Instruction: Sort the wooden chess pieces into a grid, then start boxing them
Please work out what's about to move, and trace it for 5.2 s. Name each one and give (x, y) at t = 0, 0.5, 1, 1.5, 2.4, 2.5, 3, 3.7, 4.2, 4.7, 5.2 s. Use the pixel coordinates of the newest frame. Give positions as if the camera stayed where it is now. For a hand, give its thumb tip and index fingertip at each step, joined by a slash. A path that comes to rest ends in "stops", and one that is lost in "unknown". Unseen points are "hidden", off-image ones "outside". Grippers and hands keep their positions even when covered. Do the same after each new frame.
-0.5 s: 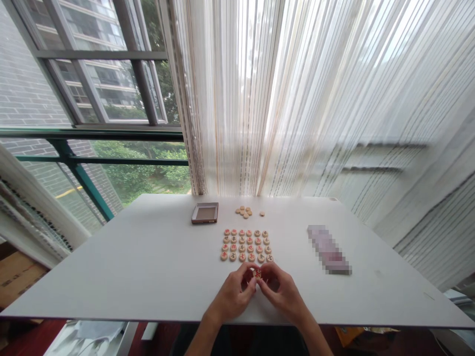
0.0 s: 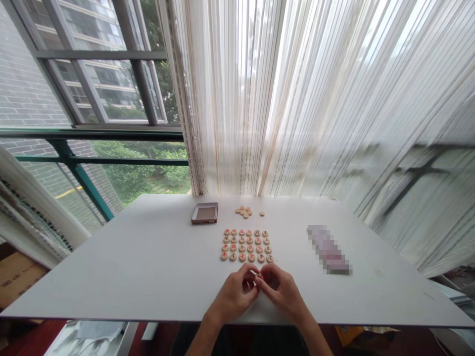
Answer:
round wooden chess piece: (258, 278) (258, 278) (258, 276) (258, 276) (263, 268) (267, 264) (276, 230) (273, 233) stops
left hand: (262, 285)/(261, 276) (263, 287)/(262, 279) (261, 280)/(262, 274) (259, 277)/(259, 275) (257, 276)/(260, 268) (257, 277)/(260, 270) (257, 278)/(261, 277) (257, 280)/(262, 280) (255, 259)/(259, 260) (259, 216)/(258, 211) (266, 220)/(266, 214)
right hand: (258, 278)/(261, 279) (260, 274)/(261, 280) (262, 275)/(260, 275) (261, 281)/(259, 279) (264, 273)/(263, 271) (269, 268)/(268, 267) (274, 225)/(275, 226) (273, 229)/(274, 233) (274, 229)/(275, 232) (278, 225)/(277, 231) (280, 225)/(277, 230)

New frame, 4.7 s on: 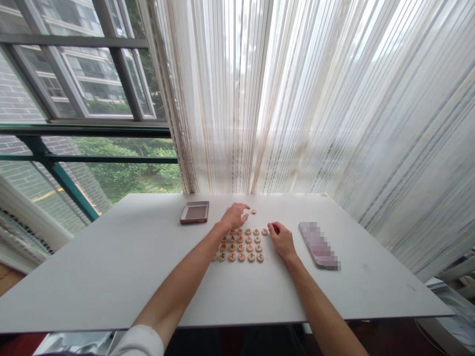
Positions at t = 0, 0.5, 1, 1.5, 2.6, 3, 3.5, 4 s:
round wooden chess piece: (254, 211) (255, 211) (255, 208) (244, 241) (246, 278) stops
left hand: (250, 214)/(250, 209) (258, 218)/(258, 212) (260, 213)/(259, 208) (244, 247)/(246, 239) (245, 279)/(251, 274) (248, 281)/(248, 275) stops
right hand: (269, 223)/(268, 229) (271, 223)/(268, 228) (271, 222)/(269, 228) (270, 222)/(268, 226) (247, 281)/(244, 273) (248, 277)/(246, 279) (249, 279)/(246, 275) (251, 276)/(249, 277)

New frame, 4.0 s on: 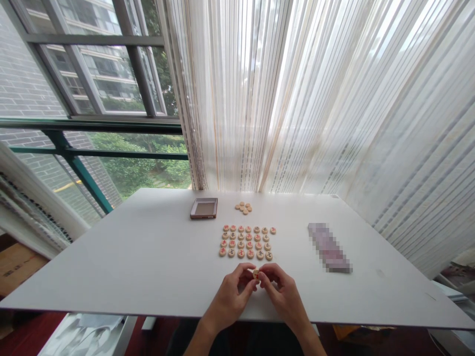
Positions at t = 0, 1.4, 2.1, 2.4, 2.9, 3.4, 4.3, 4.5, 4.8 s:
right hand: (261, 274)/(259, 275) (259, 277)/(255, 269) (258, 275)/(259, 281) (260, 273)/(258, 279) (260, 277)/(256, 270) (259, 278)/(256, 269) (258, 282)/(254, 272) (257, 284)/(254, 275) (255, 285)/(253, 277)

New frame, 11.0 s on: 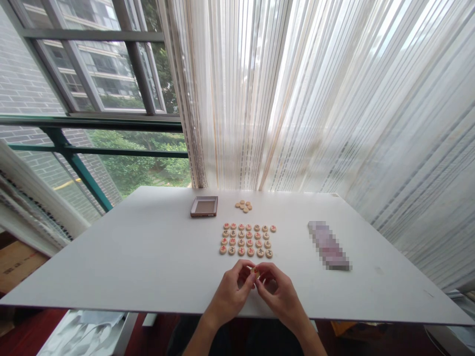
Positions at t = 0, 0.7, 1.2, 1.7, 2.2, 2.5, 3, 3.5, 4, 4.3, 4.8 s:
round wooden chess piece: (255, 273) (254, 277) (256, 272) (256, 272) (257, 276) (256, 278) (256, 276) (255, 273) (275, 249) (278, 252) (278, 254)
left hand: (257, 273)/(258, 270) (257, 271)/(256, 274) (256, 273)/(258, 268) (259, 279)/(261, 269) stops
right hand: (256, 279)/(255, 272) (256, 282)/(254, 275) (256, 278)/(255, 270) (257, 275)/(257, 274) (256, 276)/(259, 277) (257, 274)/(259, 278) (260, 271)/(258, 276) (259, 274)/(257, 273) (275, 249)/(276, 250) (279, 248)/(281, 254) (280, 248)/(283, 256)

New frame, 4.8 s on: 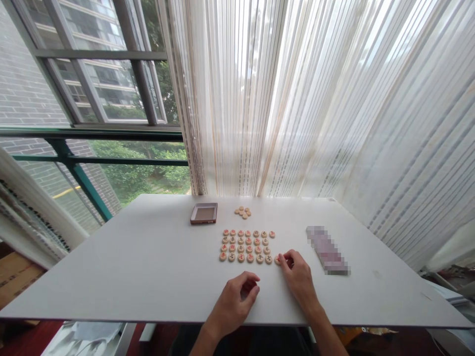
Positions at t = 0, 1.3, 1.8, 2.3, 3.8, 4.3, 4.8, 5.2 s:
round wooden chess piece: (237, 212) (238, 210) (257, 209) (248, 275) (253, 279) stops
left hand: (259, 288)/(261, 283) (241, 214)/(239, 210) (257, 213)/(260, 210) (251, 280)/(255, 271) (255, 284)/(255, 277) stops
right hand: (279, 253)/(283, 262) (284, 252)/(285, 260) (284, 253)/(285, 260) (267, 273)/(265, 273) (256, 281)/(254, 276) stops

